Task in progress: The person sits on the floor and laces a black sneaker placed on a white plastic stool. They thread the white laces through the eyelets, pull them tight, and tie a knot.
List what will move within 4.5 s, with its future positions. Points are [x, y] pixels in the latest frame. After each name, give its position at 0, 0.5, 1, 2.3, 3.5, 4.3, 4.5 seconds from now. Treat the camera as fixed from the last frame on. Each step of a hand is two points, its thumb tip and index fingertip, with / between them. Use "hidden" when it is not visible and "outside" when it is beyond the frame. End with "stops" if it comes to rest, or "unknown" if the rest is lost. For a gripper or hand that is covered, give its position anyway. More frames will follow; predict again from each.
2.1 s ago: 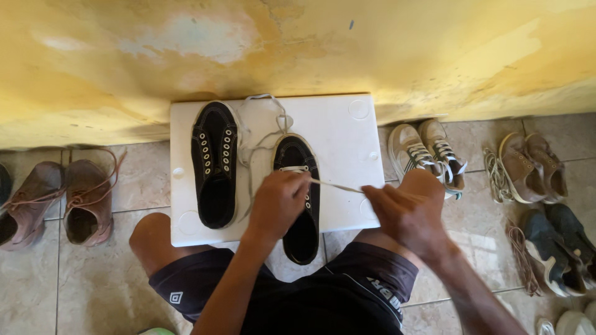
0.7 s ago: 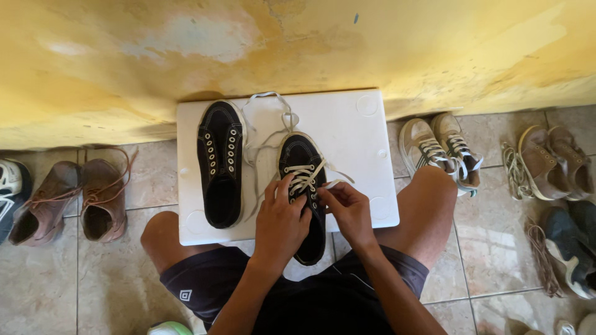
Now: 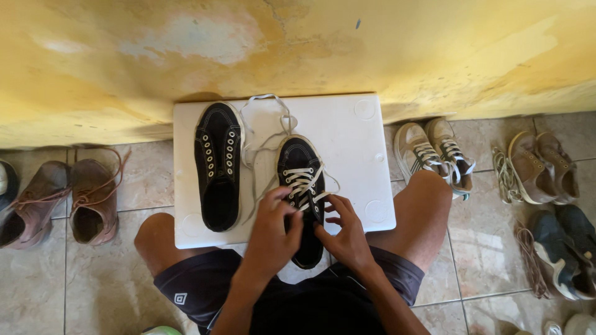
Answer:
left hand: [298, 215]/[293, 215] [167, 222]/[159, 224] [291, 210]/[286, 195] [301, 229]/[292, 235] [272, 220]/[269, 210] [261, 240]/[260, 237] [247, 256]/[247, 252]
right hand: [316, 225]/[324, 192] [317, 225]/[321, 191] [316, 224]/[321, 193] [375, 203]/[376, 199] [284, 221]/[278, 211] [302, 189]/[296, 179] [304, 179]/[302, 170]

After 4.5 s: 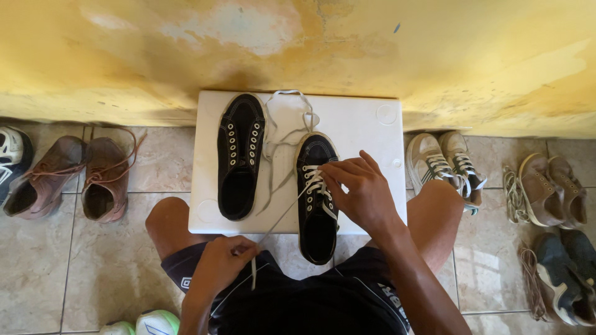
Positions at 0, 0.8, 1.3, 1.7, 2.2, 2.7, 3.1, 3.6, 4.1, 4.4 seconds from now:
white shoelace: [313, 185] [313, 180] [314, 183] [314, 183] [313, 187] [321, 196] [319, 193] [313, 194] [319, 189] [314, 190]
left hand: [257, 249]/[256, 245] [288, 203]/[294, 202] [303, 196]/[303, 197] [310, 200]/[309, 199] [316, 220]/[306, 198] [320, 222]/[308, 199] [323, 220]/[305, 198] [309, 214]/[301, 191] [313, 201]/[324, 203] [238, 177]/[255, 176]
right hand: [324, 176]/[322, 168] [319, 203]/[318, 193] [316, 210]/[318, 197] [316, 210]/[314, 202] [330, 220]/[330, 215] [456, 206]/[460, 200] [345, 213]/[342, 197] [359, 215]/[359, 208] [362, 204]/[355, 192] [328, 232]/[337, 233]

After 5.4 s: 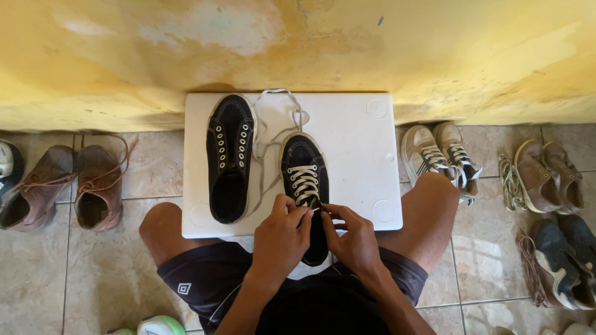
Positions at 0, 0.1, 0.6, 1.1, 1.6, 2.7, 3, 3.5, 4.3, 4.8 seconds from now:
left hand: [312, 214]/[306, 215] [315, 212]/[308, 215] [314, 205]/[310, 209] [316, 207]/[313, 205] [317, 219]/[311, 203] [292, 260]/[290, 251] [262, 260]/[261, 252] [302, 265]/[300, 256] [296, 218]/[296, 207] [295, 220]/[297, 208]
right hand: [322, 216]/[323, 202] [324, 216]/[324, 204] [326, 216]/[325, 206] [328, 213]/[326, 206] [414, 168]/[404, 167] [310, 245]/[305, 233] [325, 245]/[320, 227] [323, 256]/[318, 250] [320, 221]/[322, 210] [315, 221]/[317, 211]

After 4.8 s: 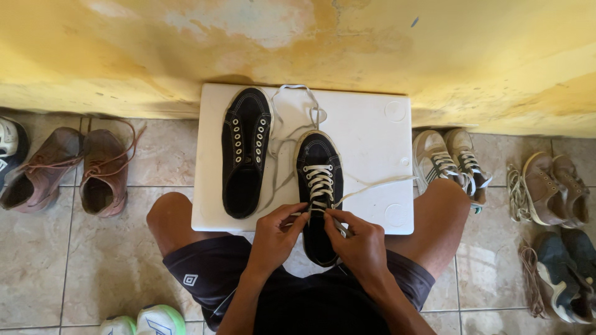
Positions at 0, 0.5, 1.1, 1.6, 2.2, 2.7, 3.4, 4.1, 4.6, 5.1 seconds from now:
black sneaker: [319, 197] [318, 196] [321, 196] [321, 196] [321, 196] [321, 196] [321, 196] [324, 203] [388, 147] [392, 148]
white shoelace: [319, 189] [318, 188] [320, 187] [325, 189] [320, 189] [321, 196] [318, 193] [394, 137] stops
left hand: [306, 217]/[308, 204] [277, 215]/[277, 210] [280, 219]/[279, 204] [314, 250]/[312, 244] [310, 231]/[313, 226] [322, 254]/[320, 251] [324, 234]/[317, 241] [316, 233]/[306, 215] [382, 168]/[369, 163] [232, 182]/[213, 157]
right hand: [327, 219]/[329, 209] [319, 222]/[323, 201] [356, 208]/[357, 203] [363, 224]/[349, 219] [346, 219]/[336, 214] [336, 246]/[336, 235] [336, 253]/[336, 252] [344, 230]/[345, 195] [411, 165]/[408, 140] [339, 182]/[326, 164]

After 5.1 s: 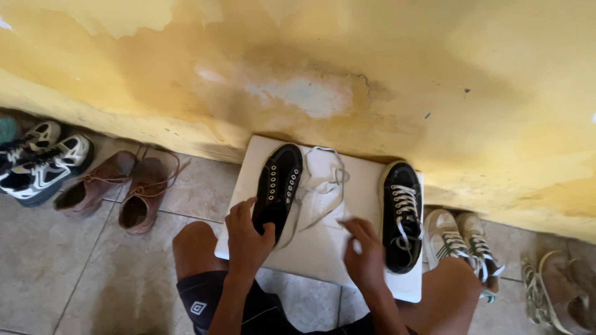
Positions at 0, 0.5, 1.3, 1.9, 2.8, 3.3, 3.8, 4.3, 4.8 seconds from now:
black sneaker: [277, 194] [279, 202] [330, 212] [328, 214] stops
white shoelace: [322, 186] [321, 205] [375, 310] outside [348, 240] [354, 190] [348, 164] [337, 161] [340, 163]
left hand: [266, 224]/[255, 201] [261, 215]/[258, 201] [317, 232]/[310, 209] [407, 330]/[411, 321] [315, 238]/[316, 234] [275, 205]/[275, 203] [315, 182]/[317, 182] [319, 184]/[318, 182] [327, 190]/[318, 189]
right hand: [355, 241]/[346, 223] [313, 217]/[314, 210] [429, 316]/[429, 308] [433, 306]/[438, 301] [371, 254]/[365, 243] [437, 179]/[436, 174] [346, 187]/[344, 182] [334, 191]/[333, 183] [331, 194]/[335, 186]

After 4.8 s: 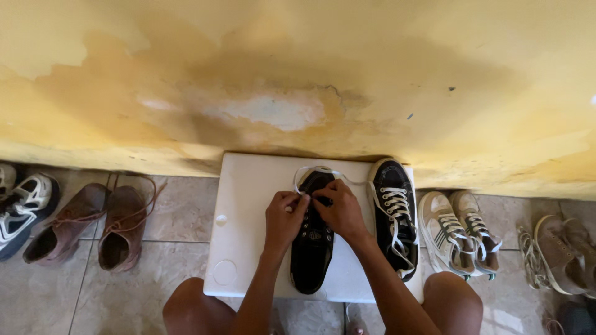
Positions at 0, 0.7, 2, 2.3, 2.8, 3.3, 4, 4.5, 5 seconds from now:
black sneaker: [314, 230] [313, 227] [312, 228] [312, 229] [312, 228] [310, 225] [326, 236] stops
white shoelace: [319, 169] [330, 216] [315, 197] [325, 213] [325, 212] [331, 206] [364, 237] [360, 242] [333, 235]
left hand: [310, 198]/[300, 196] [312, 207]/[301, 191] [309, 202]/[300, 189] [308, 199]/[304, 190] [314, 191]/[305, 191] [310, 186]/[305, 189] [373, 237]/[373, 227] [360, 247]/[356, 234] [327, 261]/[328, 254]
right hand: [315, 200]/[317, 192] [371, 259]/[372, 254] [329, 202]/[333, 204] [335, 238]/[338, 235] [329, 213]/[334, 210] [358, 207]/[353, 221] [382, 242]/[367, 233] [371, 236]/[363, 234] [338, 268]/[336, 254]

